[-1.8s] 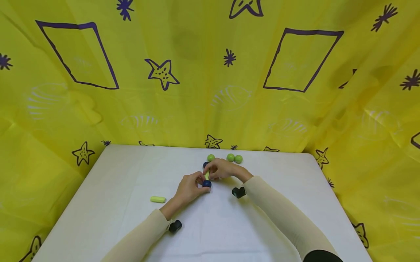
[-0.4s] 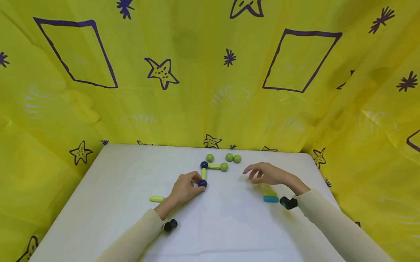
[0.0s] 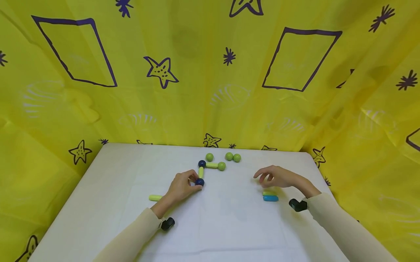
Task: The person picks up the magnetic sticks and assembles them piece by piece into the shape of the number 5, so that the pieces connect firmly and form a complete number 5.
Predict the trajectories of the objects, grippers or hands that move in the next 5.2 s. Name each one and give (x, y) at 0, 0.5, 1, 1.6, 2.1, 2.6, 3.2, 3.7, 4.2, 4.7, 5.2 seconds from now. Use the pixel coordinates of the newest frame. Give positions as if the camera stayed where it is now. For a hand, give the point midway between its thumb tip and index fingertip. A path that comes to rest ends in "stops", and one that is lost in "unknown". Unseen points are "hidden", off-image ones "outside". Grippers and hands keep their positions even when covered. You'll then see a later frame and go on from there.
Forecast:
light green magnetic stick: (269, 194) (269, 193) (268, 193) (268, 192) (266, 185) (263, 179) (258, 177) (248, 175) (235, 175) (222, 179) (216, 183)
right hand: (261, 183) (270, 192) (270, 193) (269, 193) (269, 185) (266, 179) (261, 176) (252, 175) (237, 176) (225, 180) (218, 183)

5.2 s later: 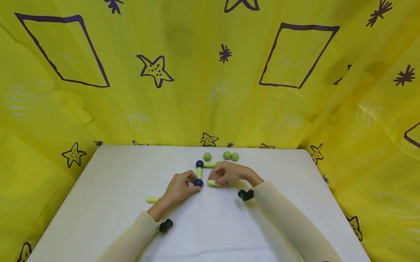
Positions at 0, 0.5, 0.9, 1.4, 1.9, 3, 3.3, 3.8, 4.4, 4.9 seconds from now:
right hand: (216, 183) (213, 184) (211, 184) (211, 184) (211, 183) (219, 173) (228, 164) (237, 156) stops

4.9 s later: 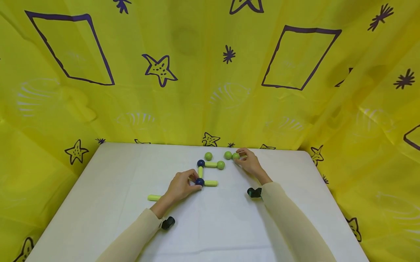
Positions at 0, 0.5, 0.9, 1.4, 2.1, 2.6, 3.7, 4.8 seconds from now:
green magnetic ball: (236, 156) (236, 157) (236, 161) (235, 169) (227, 178) (224, 182) stops
right hand: (238, 157) (239, 157) (238, 160) (238, 170) (230, 180) (226, 183) (224, 184) (259, 192)

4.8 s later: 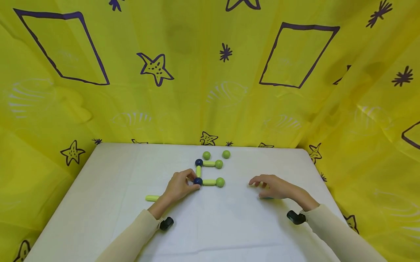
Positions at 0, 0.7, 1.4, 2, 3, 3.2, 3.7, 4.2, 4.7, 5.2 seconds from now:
blue magnetic stick: hidden (267, 196) (265, 193) (258, 187) (233, 195) (229, 195) (224, 194) stops
right hand: (257, 191) (266, 198) (266, 194) (259, 187) (234, 194) (230, 194) (226, 193) stops

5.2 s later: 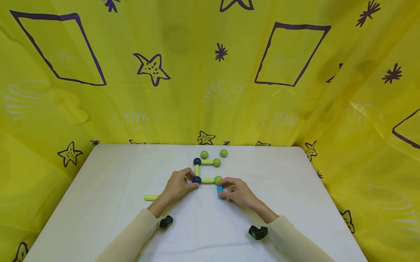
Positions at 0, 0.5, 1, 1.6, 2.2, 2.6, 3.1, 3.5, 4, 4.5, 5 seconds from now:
green magnetic ball: (224, 154) (224, 154) (224, 154) (224, 154) (224, 154) (224, 154) (224, 154) (223, 153) (224, 153) (225, 155) (227, 163)
right hand: (221, 191) (221, 191) (222, 191) (222, 191) (229, 177) (228, 163) (227, 152) (227, 152) (227, 153) (227, 155) (230, 163)

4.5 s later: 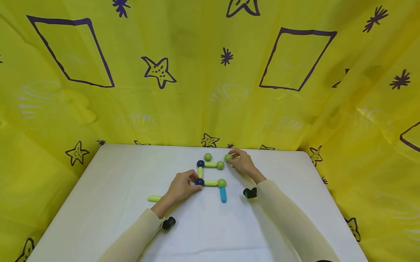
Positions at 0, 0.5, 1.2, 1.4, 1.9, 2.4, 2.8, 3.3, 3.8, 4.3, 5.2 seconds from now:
green magnetic ball: (228, 157) (231, 165) (233, 189) (233, 197) (231, 206) (229, 208) stops
left hand: (203, 184) (203, 184) (204, 184) (203, 184) (203, 184) (204, 184) (203, 181) (214, 183) (225, 192) (227, 196) (229, 198)
right hand: (231, 158) (234, 166) (236, 190) (236, 198) (235, 207) (233, 210) stops

